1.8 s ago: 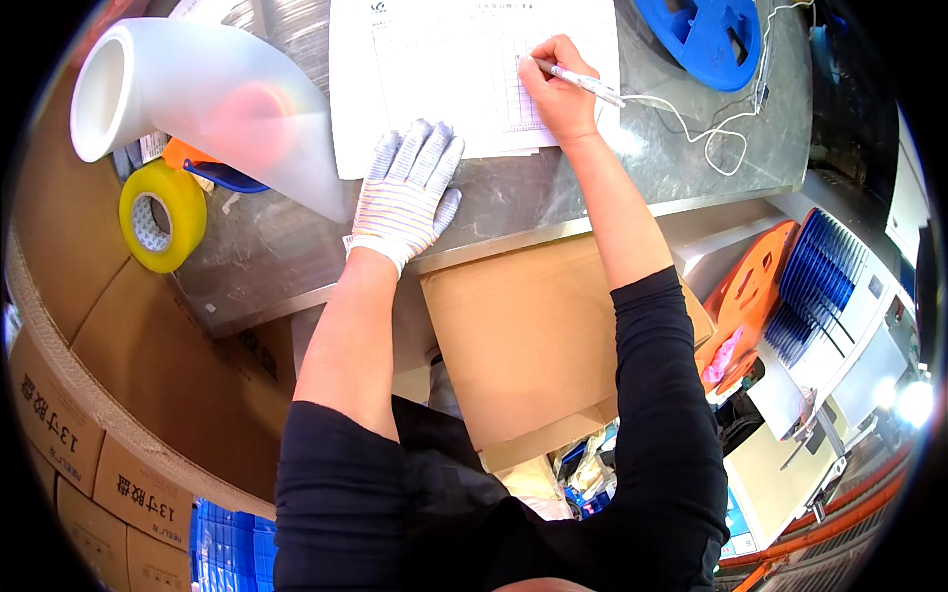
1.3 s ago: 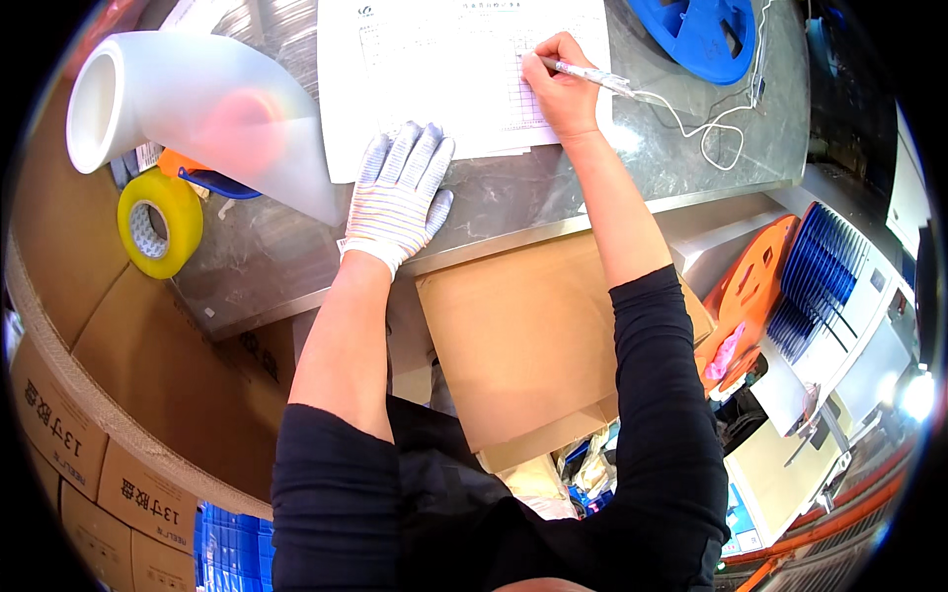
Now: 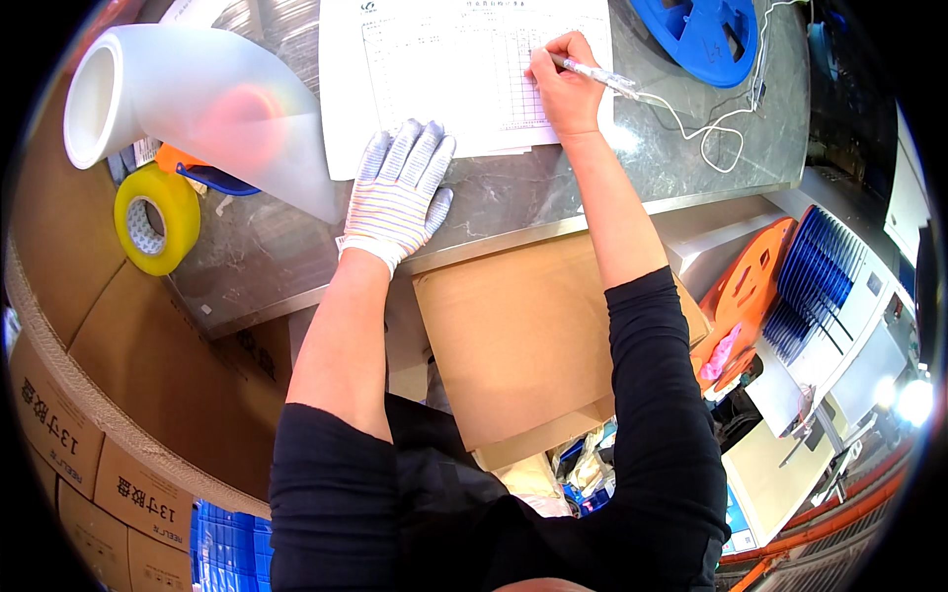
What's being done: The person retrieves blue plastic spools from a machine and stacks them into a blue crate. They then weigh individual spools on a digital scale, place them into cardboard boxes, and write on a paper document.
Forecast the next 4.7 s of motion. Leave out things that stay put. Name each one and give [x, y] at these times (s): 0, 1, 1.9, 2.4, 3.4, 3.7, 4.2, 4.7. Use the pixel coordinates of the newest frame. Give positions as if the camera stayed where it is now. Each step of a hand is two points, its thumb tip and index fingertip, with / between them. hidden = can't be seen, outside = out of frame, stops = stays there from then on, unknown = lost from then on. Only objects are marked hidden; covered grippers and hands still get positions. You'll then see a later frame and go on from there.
white patterned pen: [590, 73] [595, 74] [647, 80] [649, 81] [471, 84] [486, 83] [578, 76] [576, 81]
right hand: [533, 51]/[545, 56] [540, 54]/[551, 59] [602, 55]/[608, 64] [604, 56]/[609, 63] [421, 73]/[432, 70] [439, 71]/[449, 70] [521, 58]/[532, 62] [522, 61]/[534, 64]

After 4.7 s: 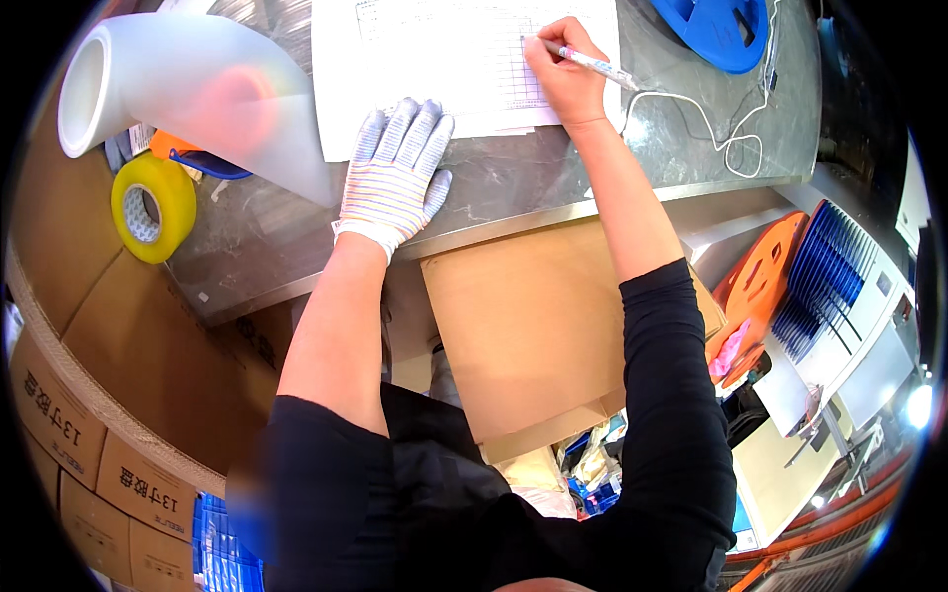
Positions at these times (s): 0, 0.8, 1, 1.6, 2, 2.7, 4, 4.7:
white patterned pen: [582, 61] [586, 59] [593, 59] [594, 59] [594, 60] [611, 59] [660, 70] [659, 68]
right hand: [525, 39]/[539, 43] [533, 40]/[543, 43] [535, 39]/[546, 43] [536, 39]/[546, 44] [537, 38]/[548, 42] [552, 39]/[561, 43] [611, 42]/[617, 48] [613, 42]/[619, 49]

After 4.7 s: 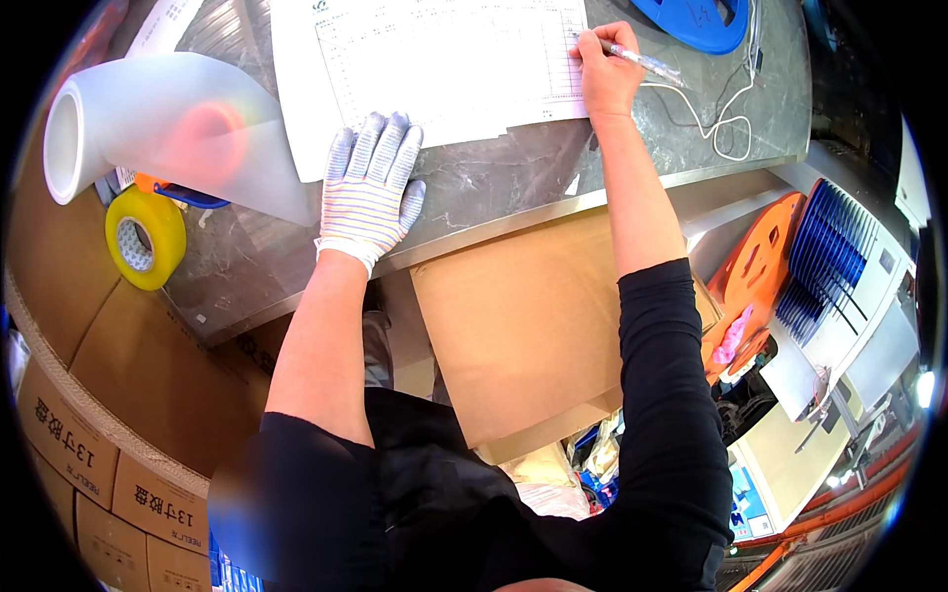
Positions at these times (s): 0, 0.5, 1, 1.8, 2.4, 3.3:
white patterned pen: [631, 56] [634, 59] [593, 39] hidden hidden hidden
right hand: [583, 33]/[590, 40] [589, 30]/[600, 27] [532, 259]/[602, 182] [498, 520]/[505, 508] [574, 474]/[574, 469] [622, 479]/[619, 478]

